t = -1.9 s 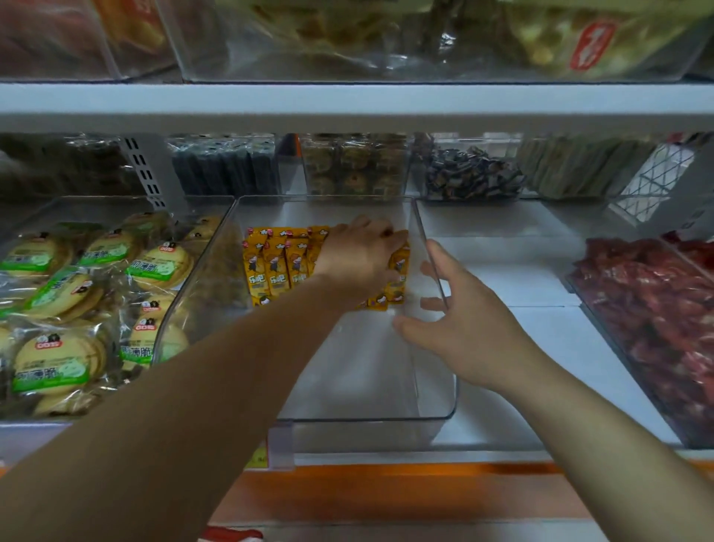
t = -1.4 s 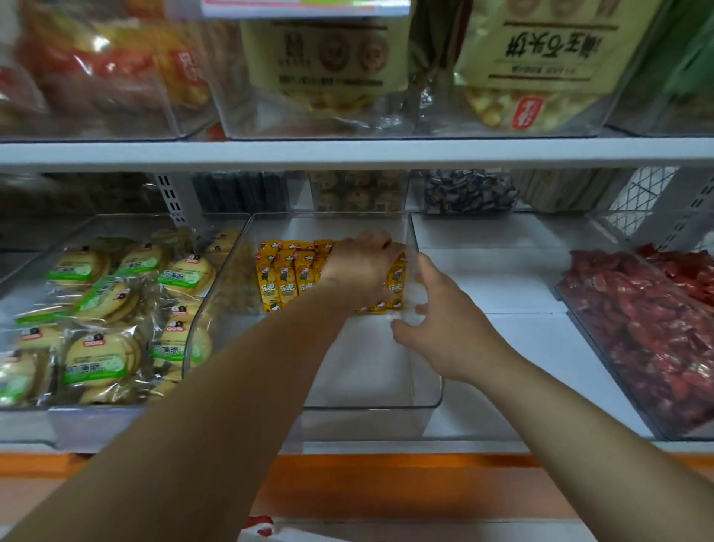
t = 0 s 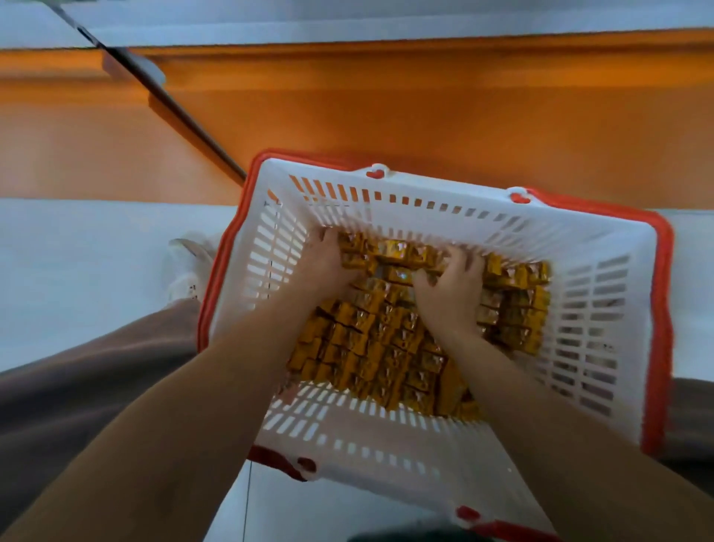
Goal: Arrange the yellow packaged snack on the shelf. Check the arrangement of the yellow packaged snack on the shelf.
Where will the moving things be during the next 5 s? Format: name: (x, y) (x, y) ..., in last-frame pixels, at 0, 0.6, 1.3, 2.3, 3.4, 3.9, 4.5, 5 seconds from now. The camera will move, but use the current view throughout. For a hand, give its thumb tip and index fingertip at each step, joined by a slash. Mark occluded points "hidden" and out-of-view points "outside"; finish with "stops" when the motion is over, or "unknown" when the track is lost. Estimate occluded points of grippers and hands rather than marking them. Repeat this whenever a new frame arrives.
yellow snack packet: (422, 256) (406, 252) (452, 300) hidden hidden hidden outside outside
yellow snack packet: (394, 250) (397, 241) (432, 282) hidden hidden hidden hidden hidden
yellow snack packet: (357, 262) (366, 264) (381, 244) hidden (187, 18) hidden outside outside
yellow snack packet: (353, 241) (356, 248) (364, 226) hidden hidden hidden hidden outside
left hand: (362, 274)/(336, 232) (374, 279)/(356, 240) (394, 268)/(367, 204) unknown
right hand: (418, 268)/(442, 249) (403, 253)/(420, 250) (447, 272)/(457, 273) unknown

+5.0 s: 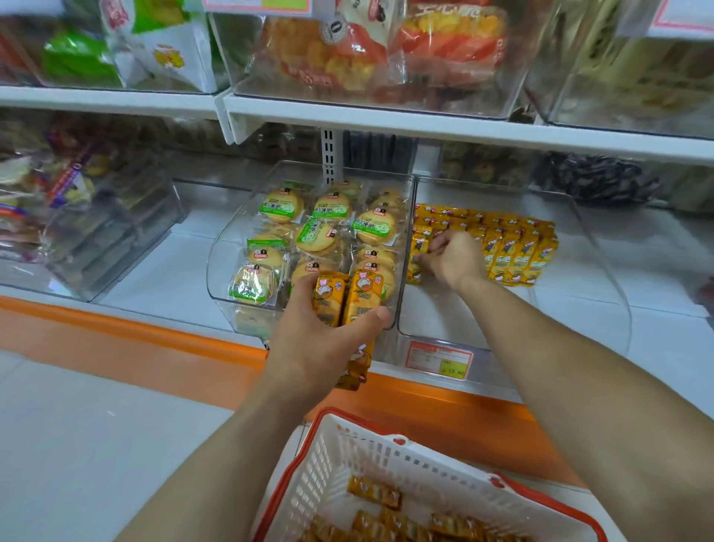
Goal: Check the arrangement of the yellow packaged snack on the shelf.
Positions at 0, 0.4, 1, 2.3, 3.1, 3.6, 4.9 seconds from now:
yellow snack packet: (363, 311) (390, 329) (418, 339) (436, 259) (446, 260) stops
yellow snack packet: (349, 371) (377, 390) (399, 400) (398, 351) (417, 345) (442, 341) (454, 258)
yellow snack packet: (328, 302) (355, 317) (379, 355) (363, 324) (376, 335) (363, 331) (386, 328)
left hand: (387, 309)/(344, 274) (416, 316)/(384, 301) (412, 302)/(402, 308) (407, 318)/(383, 296) (411, 329)/(404, 312) (399, 306)/(395, 302) (402, 322)/(382, 292)
right hand: (413, 257)/(430, 253) (427, 295)/(432, 289) (424, 358)/(424, 318) (434, 245)/(445, 229) (413, 362)/(419, 322) (439, 338)/(426, 309) (457, 252)/(469, 232)

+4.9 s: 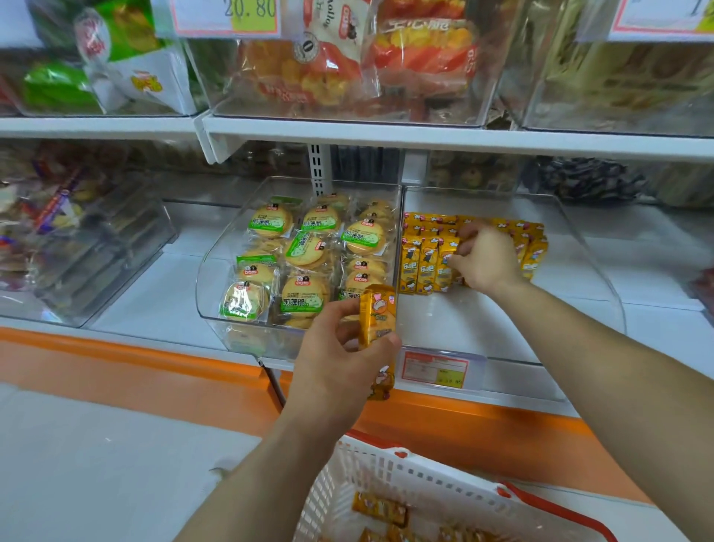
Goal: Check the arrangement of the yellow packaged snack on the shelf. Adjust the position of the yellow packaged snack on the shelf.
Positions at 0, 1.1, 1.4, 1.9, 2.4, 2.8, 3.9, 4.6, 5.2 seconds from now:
yellow snack packet: (378, 339) (401, 344) (425, 351) (478, 275) (463, 267) (468, 270) hidden hidden hidden
yellow snack packet: hidden hidden hidden hidden hidden hidden outside outside (384, 507)
yellow snack packet: hidden hidden hidden hidden hidden hidden outside (380, 530) (371, 495)
left hand: (393, 332)/(373, 302) (416, 347)/(384, 308) (434, 350)/(419, 305) (405, 347)/(376, 305) (398, 345)/(379, 320) (390, 338)/(375, 312) outside/(389, 529) outside/(373, 519) (383, 520)/(358, 493)
right hand: (449, 258)/(459, 237) (436, 403)/(429, 377) (439, 331)/(431, 293) (486, 271)/(489, 250) (468, 266)/(479, 253) (481, 281)/(496, 261) outside/(422, 536) outside outside/(425, 538)

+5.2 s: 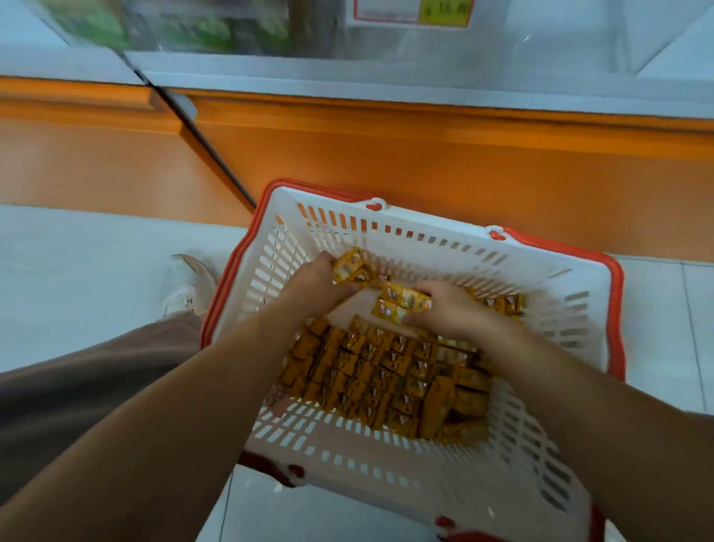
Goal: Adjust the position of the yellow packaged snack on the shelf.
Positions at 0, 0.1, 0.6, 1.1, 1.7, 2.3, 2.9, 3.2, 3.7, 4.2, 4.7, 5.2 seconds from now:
yellow snack packet: (407, 297) (408, 288) outside outside outside outside outside stops
yellow snack packet: (393, 312) (393, 307) hidden hidden hidden outside outside outside outside outside outside outside
yellow snack packet: (360, 274) (357, 267) hidden hidden hidden outside outside outside outside outside outside outside
yellow snack packet: (347, 265) (341, 257) hidden outside outside outside outside outside outside outside outside outside

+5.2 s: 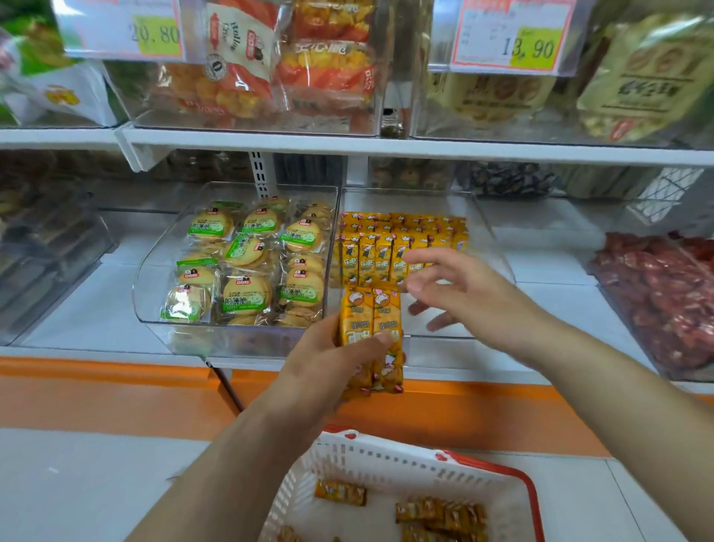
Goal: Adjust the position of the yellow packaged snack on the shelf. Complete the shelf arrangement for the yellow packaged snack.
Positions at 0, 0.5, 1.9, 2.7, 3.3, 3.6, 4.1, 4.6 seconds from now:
yellow snack packet: (387, 338) (422, 329) (452, 256) (463, 261) stops
yellow snack packet: (357, 333) (353, 328) (356, 315) (402, 348) (440, 337) (512, 269) (474, 218) (459, 224)
left hand: (390, 338)/(387, 320) (378, 318)/(379, 314) (377, 303)/(365, 301) (431, 356)/(385, 317) (451, 352)/(422, 325) (447, 276)/(430, 260) (424, 261)/(424, 235) (423, 256)/(422, 231)
right hand: (405, 285)/(399, 258) (425, 313)/(449, 314) (459, 250)/(453, 233) (430, 355)/(433, 337) (444, 323)/(439, 298) (515, 264)/(533, 241) (476, 213)/(488, 198) (461, 220)/(463, 200)

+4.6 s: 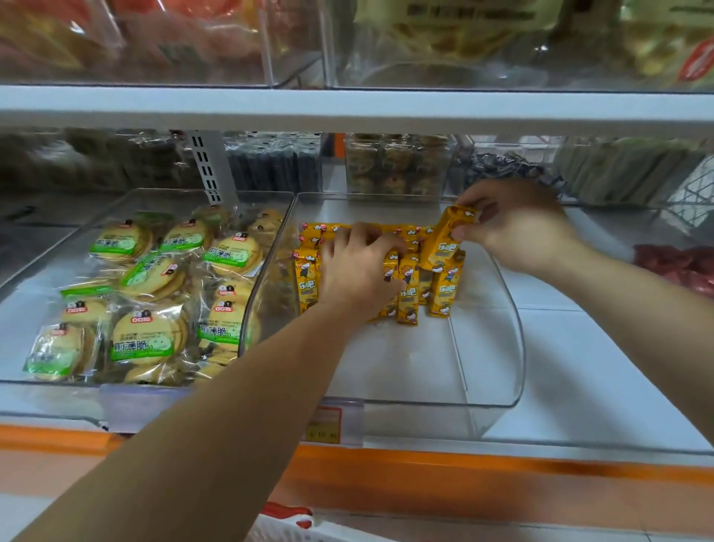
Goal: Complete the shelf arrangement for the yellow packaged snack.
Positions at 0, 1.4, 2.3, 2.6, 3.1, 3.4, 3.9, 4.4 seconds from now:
yellow snack packet: (446, 238) (452, 287) hidden hidden hidden hidden hidden (444, 323)
left hand: (402, 280)/(401, 246) (417, 275)/(398, 239) outside outside outside outside outside outside/(256, 539)
right hand: (448, 233)/(451, 207) (420, 287)/(429, 254) outside outside outside outside outside outside

